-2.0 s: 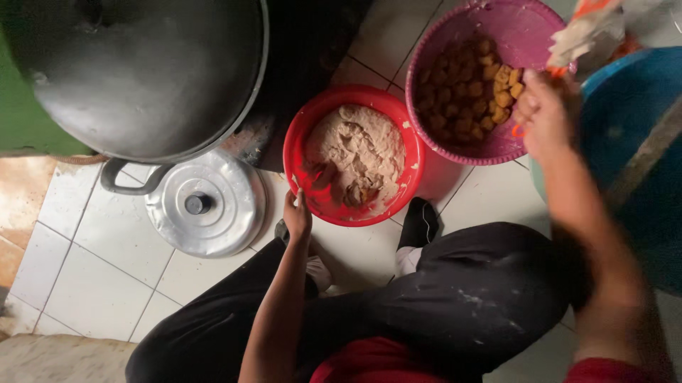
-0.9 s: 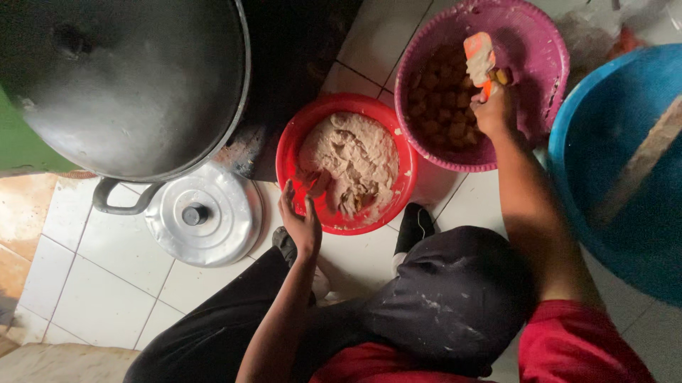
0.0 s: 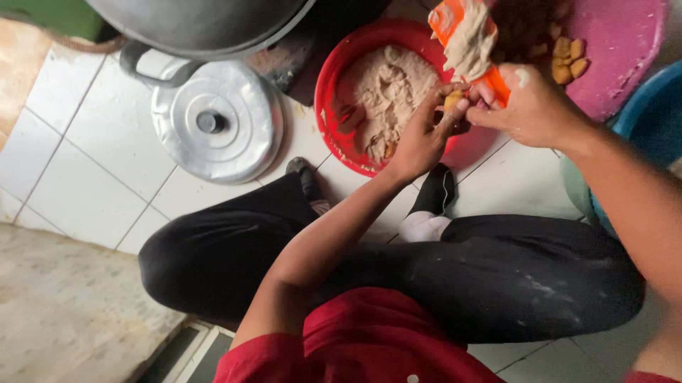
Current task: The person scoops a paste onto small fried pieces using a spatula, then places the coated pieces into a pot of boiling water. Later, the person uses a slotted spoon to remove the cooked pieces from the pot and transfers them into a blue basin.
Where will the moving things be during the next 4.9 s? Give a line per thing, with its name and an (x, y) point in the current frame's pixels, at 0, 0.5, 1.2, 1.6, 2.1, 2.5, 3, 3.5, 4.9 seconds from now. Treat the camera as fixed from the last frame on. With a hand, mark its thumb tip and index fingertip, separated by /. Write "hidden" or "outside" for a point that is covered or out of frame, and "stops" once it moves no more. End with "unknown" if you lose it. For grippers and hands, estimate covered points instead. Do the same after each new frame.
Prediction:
orange plastic spatula: (472, 48) (388, 134) (354, 125) (456, 47) (515, 57) (510, 59) (479, 78) (497, 65) (439, 109)
small golden fried piece: (454, 102) (327, 145) (326, 142) (422, 87) (479, 112) (464, 121) (429, 71) (433, 86) (386, 106)
left hand: (463, 106)/(467, 88) (326, 137)/(324, 145) (325, 144)/(326, 150) (419, 93)/(410, 86) (462, 120)/(466, 115) (449, 119)/(464, 122) (430, 83)/(431, 69) (434, 118)/(425, 39) (380, 99)/(382, 69)
right hand: (469, 114)/(494, 103) (407, 144)/(404, 136) (368, 137)/(361, 145) (431, 120)/(454, 98) (479, 120)/(486, 111) (485, 111)/(487, 117) (503, 112)/(484, 123) (510, 100)/(527, 78) (470, 137)/(479, 117)

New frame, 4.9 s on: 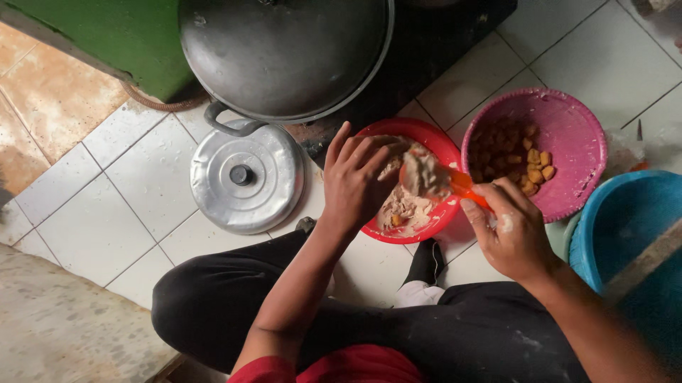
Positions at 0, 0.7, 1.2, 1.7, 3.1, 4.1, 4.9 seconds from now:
orange plastic spatula: (442, 181) (456, 184) (540, 150) (669, 135) (538, 124) (472, 135) (449, 171)
small golden fried piece: (403, 170) (369, 135) hidden hidden hidden hidden hidden
small golden fried piece: hidden hidden (551, 168) hidden (479, 171) (457, 163) (394, 122)
left hand: (398, 166)/(403, 143) (379, 145)/(380, 138) (451, 8)/outside (397, 189)/(402, 162) (487, 176)/(495, 158) (461, 175)/(459, 136) (405, 135)/(395, 122)
right hand: (467, 204)/(474, 190) (480, 194)/(461, 219) (552, 178)/(523, 193) (640, 171)/(625, 177) (485, 192)/(524, 181) (491, 168)/(473, 153) (479, 191)/(482, 178)

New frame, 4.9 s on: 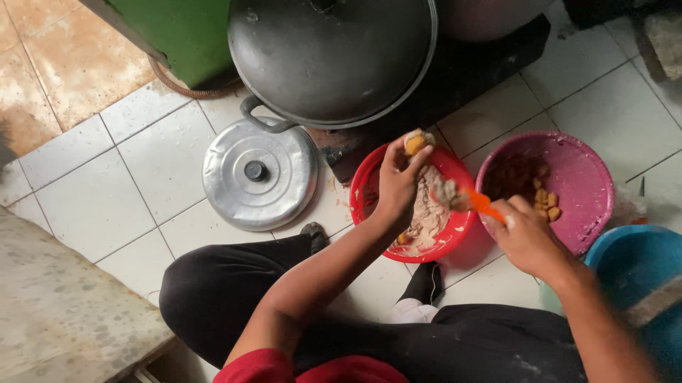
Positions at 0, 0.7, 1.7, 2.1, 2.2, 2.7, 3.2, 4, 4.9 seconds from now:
orange plastic spatula: (467, 198) (445, 232) (452, 233) stops
large dark gray pot lid: (330, 43) (330, 43) hidden hidden hidden (132, 113) (174, 171) (229, 180) (258, 178)
wire skimmer with wooden handle: (658, 301) hidden hidden hidden hidden hidden (440, 76) (392, 90) (428, 82)
left hand: (427, 156)/(417, 143) (329, 52)/(327, 19) unknown
right hand: (490, 221)/(493, 210) (460, 242)/(451, 230) (583, 279)/(595, 290) (644, 307)/(653, 313) (671, 311)/(679, 312) (639, 218)/(633, 193) (482, 152)/(473, 139) (444, 155)/(437, 152) (472, 154)/(480, 151)

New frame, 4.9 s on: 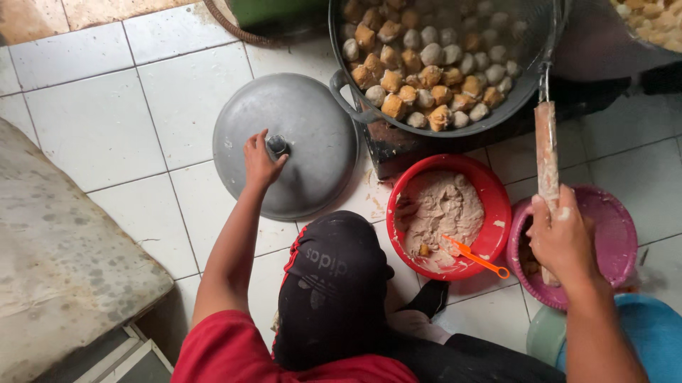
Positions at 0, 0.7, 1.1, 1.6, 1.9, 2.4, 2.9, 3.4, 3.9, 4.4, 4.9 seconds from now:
wire skimmer with wooden handle: (546, 122) (463, 121) (463, 129) (477, 136) (513, 176) outside outside outside outside (541, 99) (453, 101)
scoop of meatballs and stuffed tofu: hidden (459, 25) (456, 20) (475, 15) (506, 32) outside outside (615, 356) stops
left hand: (286, 156)/(264, 129) (342, 250)/(348, 222) (328, 248)/(340, 231) (325, 242)/(338, 233) (318, 231)/(326, 216) (362, 204)/(371, 203) (373, 217)/(385, 213) (376, 237)/(392, 233) (439, 337)/(467, 333) (429, 326)/(459, 332) (429, 335)/(455, 335)
right hand: (536, 197)/(541, 195) (466, 181)/(454, 171) (445, 214)/(441, 196) (451, 235)/(449, 212) (476, 289)/(470, 259) outside outside outside (675, 372)/(663, 358) (529, 163)/(544, 163) (465, 174)/(458, 164)

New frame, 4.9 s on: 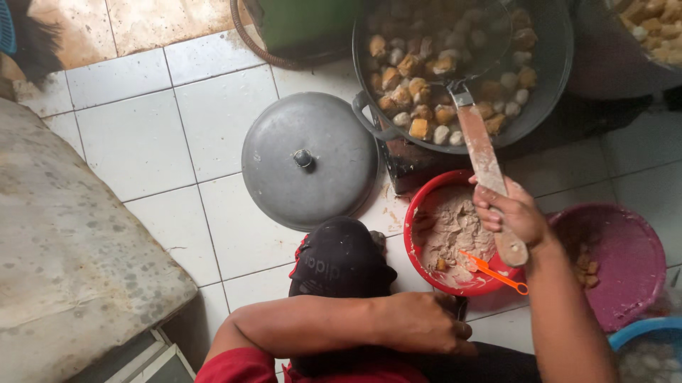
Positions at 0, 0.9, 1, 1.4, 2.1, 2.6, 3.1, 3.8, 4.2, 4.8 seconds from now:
wire skimmer with wooden handle: (470, 119) (488, 153) (500, 165) (632, 325) outside outside (577, 162) (502, 121) (456, 124) (482, 143)
scoop of meatballs and stuffed tofu: (453, 45) (476, 51) (490, 54) (677, 172) outside hidden hidden hidden hidden hidden
left hand: (448, 349)/(474, 350) (437, 328)/(463, 332) (436, 326)/(461, 326) (402, 319)/(430, 319) (384, 304)/(407, 302) (368, 291)/(393, 285) (419, 328)/(437, 322) (431, 320)/(440, 319) (421, 324)/(436, 316) (420, 318)/(434, 306)
right hand: (482, 189)/(475, 180) (470, 247)/(468, 225) (479, 264)/(476, 241) outside outside outside (545, 246)/(547, 241) (497, 183)/(501, 179) (457, 195)/(453, 186) (476, 226)/(471, 212)

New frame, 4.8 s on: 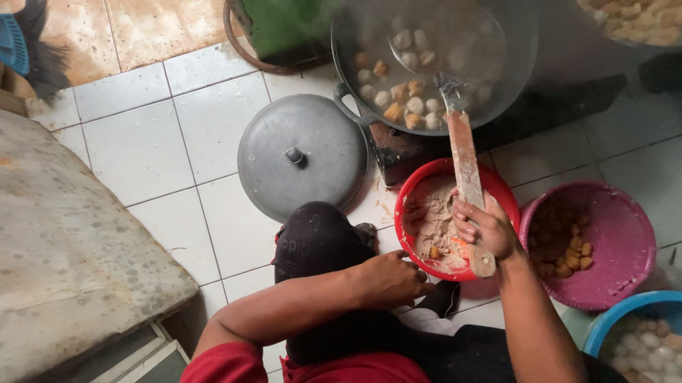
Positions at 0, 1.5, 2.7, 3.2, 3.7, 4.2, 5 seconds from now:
wire skimmer with wooden handle: (458, 126) outside (540, 100) (492, 154) (430, 123) (444, 105) (528, 169)
scoop of meatballs and stuffed tofu: hidden hidden (444, 97) (424, 95) (406, 63) (428, 35) (513, 39)
left hand: (413, 300)/(427, 288) (339, 269)/(367, 257) (420, 317)/(437, 312) (419, 320)/(439, 312) (420, 320)/(435, 311) (414, 320)/(431, 312) (398, 302)/(421, 288)
right hand: (460, 204)/(455, 192) outside (557, 168)/(577, 159) (543, 216)/(535, 217) (463, 174)/(446, 176) (442, 180)/(442, 169) (525, 277)/(515, 258)

